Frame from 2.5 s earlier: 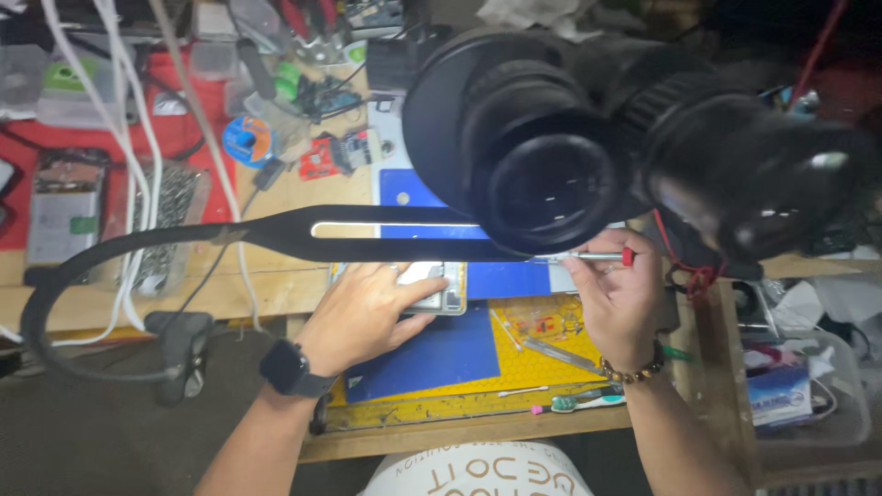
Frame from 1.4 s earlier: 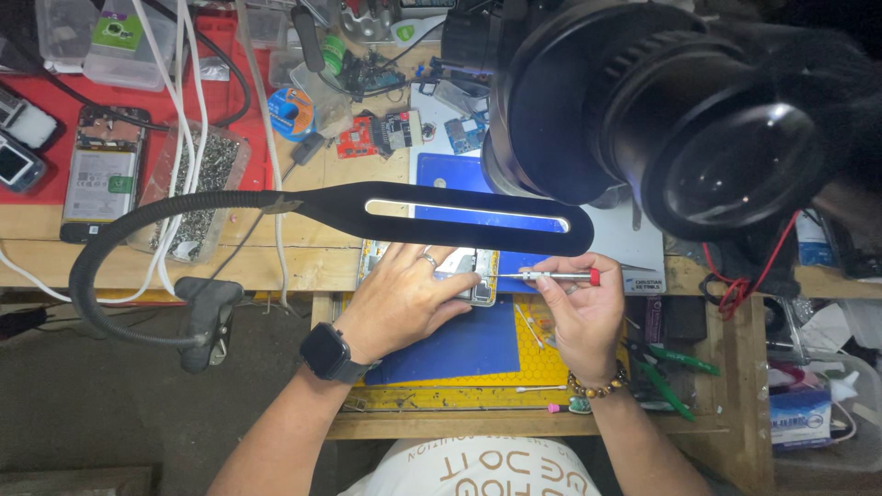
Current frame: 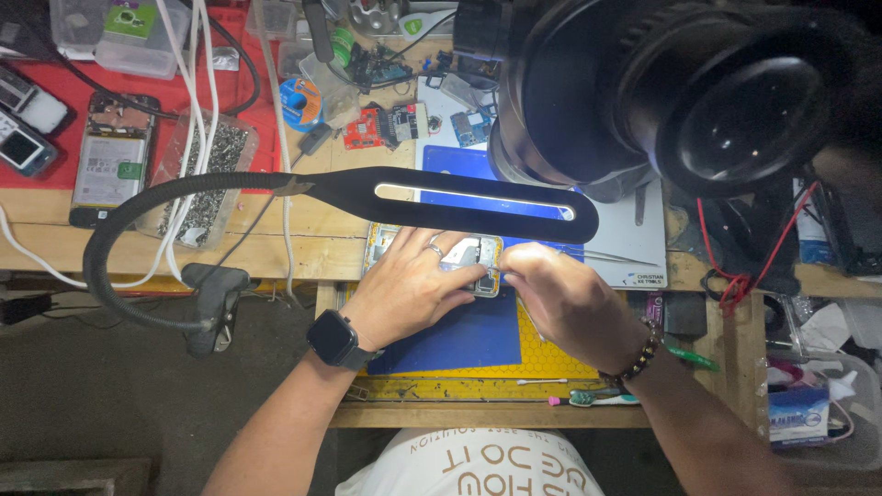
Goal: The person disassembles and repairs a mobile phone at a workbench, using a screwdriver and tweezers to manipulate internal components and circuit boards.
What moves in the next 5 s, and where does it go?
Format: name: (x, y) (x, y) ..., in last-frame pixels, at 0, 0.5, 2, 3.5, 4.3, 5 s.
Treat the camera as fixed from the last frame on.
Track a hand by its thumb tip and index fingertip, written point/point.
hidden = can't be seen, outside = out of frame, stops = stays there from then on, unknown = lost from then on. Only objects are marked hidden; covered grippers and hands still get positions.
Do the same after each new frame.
silver precision screwdriver with red cap: (513, 274) (510, 258) hidden (601, 246) (611, 258) (608, 248)
left hand: (471, 303)/(486, 271) (474, 299)/(487, 268) (467, 294)/(480, 263) (455, 294)/(472, 259) (459, 296)/(473, 258) (467, 296)/(477, 258)
right hand: (507, 284)/(508, 265) (504, 273)/(508, 251) (491, 268)/(491, 233) (593, 250)/(627, 241) (596, 260)/(635, 247) (600, 249)/(637, 236)

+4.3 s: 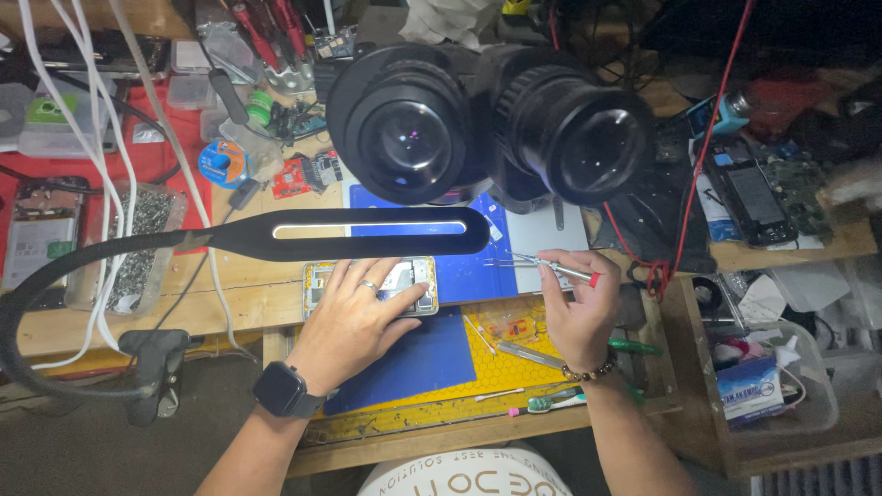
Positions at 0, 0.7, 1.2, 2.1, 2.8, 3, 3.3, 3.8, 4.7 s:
silver precision screwdriver with red cap: (554, 266) (552, 257) (509, 284) (501, 291) (466, 308) (464, 299) (461, 285) hidden hidden
left hand: (415, 325)/(422, 286) (422, 324)/(426, 286) (428, 318)/(428, 285) (432, 314)/(429, 282) stops
right hand: (541, 270)/(572, 253) (545, 259)/(575, 242) (505, 288)/(526, 265) (495, 294)/(516, 271) (468, 313)/(466, 296) (454, 317)/(446, 290) (454, 303)/(465, 283) (452, 309)/(450, 292) (452, 307)/(443, 275)

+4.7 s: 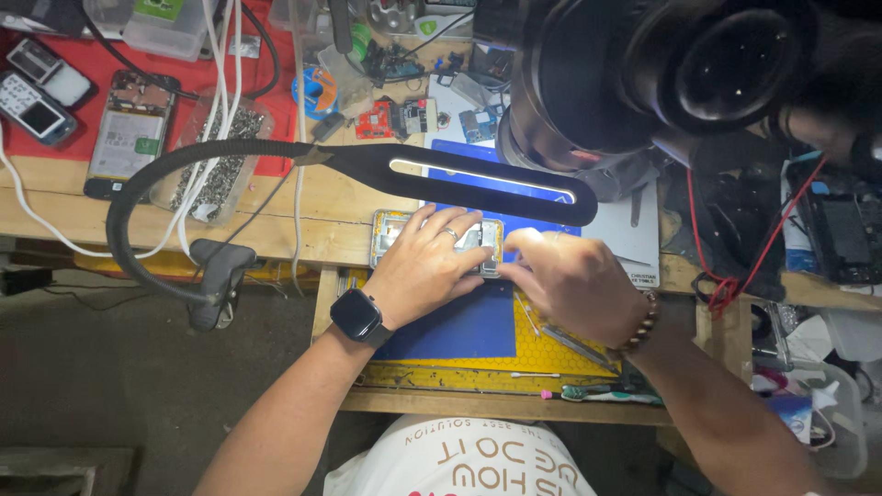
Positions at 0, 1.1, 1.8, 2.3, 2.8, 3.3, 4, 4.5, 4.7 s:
silver precision screwdriver with red cap: hidden (630, 257) (589, 243) (574, 258) (544, 274) (534, 274) (522, 265) (518, 266) (513, 264)
left hand: (476, 284)/(485, 255) (464, 282)/(475, 252) (462, 283)/(474, 253) (477, 287)/(480, 251) (481, 273)/(475, 267) (481, 272)/(477, 263) (478, 307)/(492, 267) (477, 305)/(489, 269) (471, 284)/(481, 253)
right hand: (504, 280)/(503, 247) (618, 259)/(654, 246) (577, 245)/(609, 228) (569, 263)/(599, 244) (534, 279)/(564, 257) (522, 282)/(540, 255) (504, 282)/(520, 243) (500, 283)/(508, 250) (500, 289)/(488, 268)

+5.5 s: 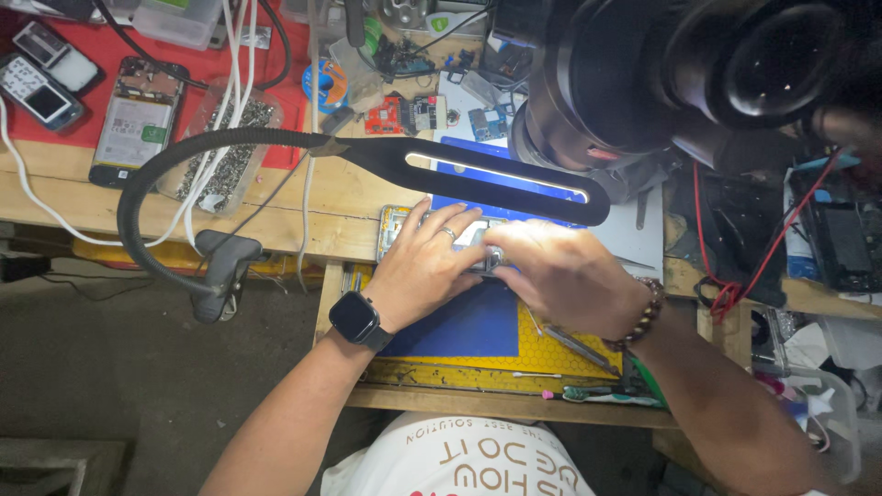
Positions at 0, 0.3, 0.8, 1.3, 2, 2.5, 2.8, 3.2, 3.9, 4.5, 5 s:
opened smartphone with yellow-edged frame: (444, 241) (442, 241) (435, 240) (438, 243) (438, 243) (437, 241) (438, 242) (439, 242) (440, 241) (439, 246) (461, 268)
silver precision screwdriver with red cap: (495, 258) (496, 256) (489, 263) (612, 248) (606, 244) (601, 241) (581, 257) (559, 260) (531, 251) (541, 244) (569, 254)
left hand: (478, 279)/(489, 249) (477, 279)/(491, 246) (454, 277)/(477, 246) (524, 426)/(555, 422) (487, 401)/(487, 384) (473, 283)/(475, 270) (492, 273)/(492, 258) (491, 265)/(490, 259) (483, 256)/(476, 228) (429, 286)/(437, 214) (447, 302)/(460, 237)
right hand: (497, 277)/(492, 247) (496, 276)/(492, 248) (496, 280)/(504, 246) (599, 249)/(631, 237) (592, 242)/(627, 231) (591, 242)/(624, 229) (576, 260)/(610, 240) (553, 262)/(582, 236) (514, 259)/(547, 231) (520, 251)/(552, 234) (546, 254)/(578, 237)

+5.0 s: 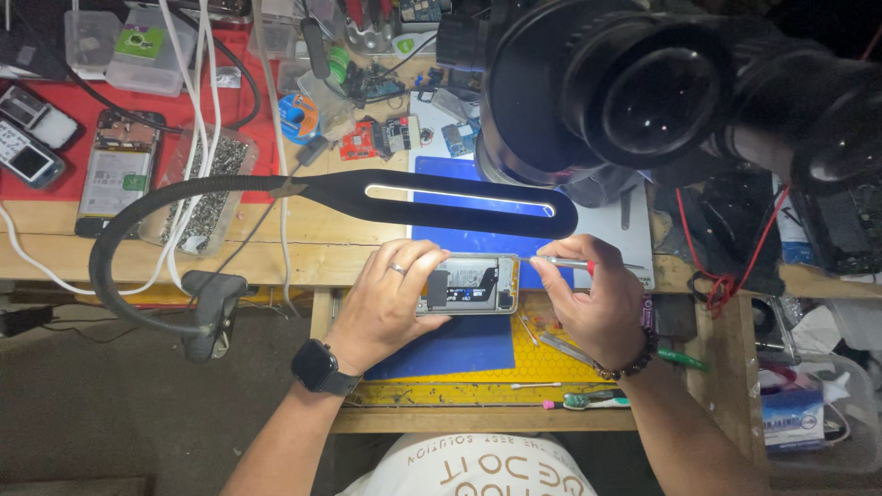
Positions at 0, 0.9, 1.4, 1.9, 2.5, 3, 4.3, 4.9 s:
opened smartphone with yellow-edged frame: (451, 284) (452, 284) (453, 284) (452, 286) (452, 285) (451, 283) (439, 320) (441, 335)
silver precision screwdriver with red cap: (558, 260) (528, 273) (526, 256) (529, 253) (531, 250) (562, 261) (626, 249) (604, 240)
left hand: (442, 317)/(447, 253) (445, 319)/(439, 246) (449, 321)/(439, 245) (449, 324)/(436, 247) (449, 323)/(435, 245) (448, 315)/(439, 243) (439, 315)/(436, 282) (443, 328)/(435, 291)
right hand: (535, 261)/(564, 243) (524, 287)/(532, 262) (514, 269)/(520, 241) (514, 271)/(533, 254) (515, 270)/(530, 251) (554, 269)/(565, 237) (621, 248)/(618, 239) (593, 242)/(622, 221)

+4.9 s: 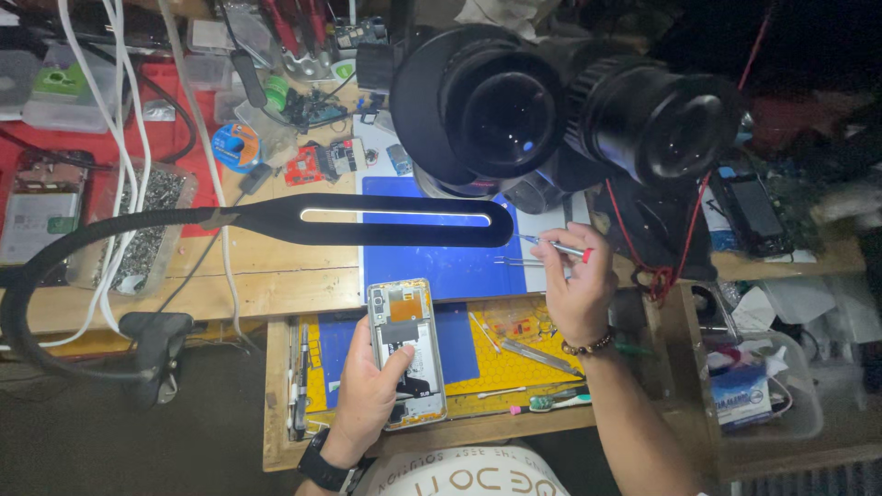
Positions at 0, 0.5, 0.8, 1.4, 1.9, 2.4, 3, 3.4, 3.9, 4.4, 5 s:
opened smartphone with yellow-edged frame: (407, 354) (411, 356) (421, 356) (425, 362) (420, 369) (412, 360) (414, 359) (415, 336) stops
silver precision screwdriver with red cap: (555, 245) (563, 252) (542, 290) (488, 329) (488, 341) (493, 340) (471, 341) (442, 310) (438, 292) (445, 299) (441, 301)
left hand: (409, 346)/(398, 310) (420, 348)/(399, 305) (427, 345)/(417, 323) (429, 352)/(432, 350) (428, 362)/(427, 360) (419, 357)/(388, 306) (422, 354)/(373, 300) (422, 330)/(390, 287) (428, 324)/(401, 282) stops
right hand: (546, 247)/(570, 225) (553, 250)/(577, 232) (533, 290)/(548, 267) (491, 330)/(505, 304) (490, 347)/(502, 318) (488, 350)/(507, 325) (459, 352)/(476, 330) (448, 328)/(450, 312) (435, 313)/(440, 291) (438, 312)/(433, 288) (438, 315)/(431, 285)

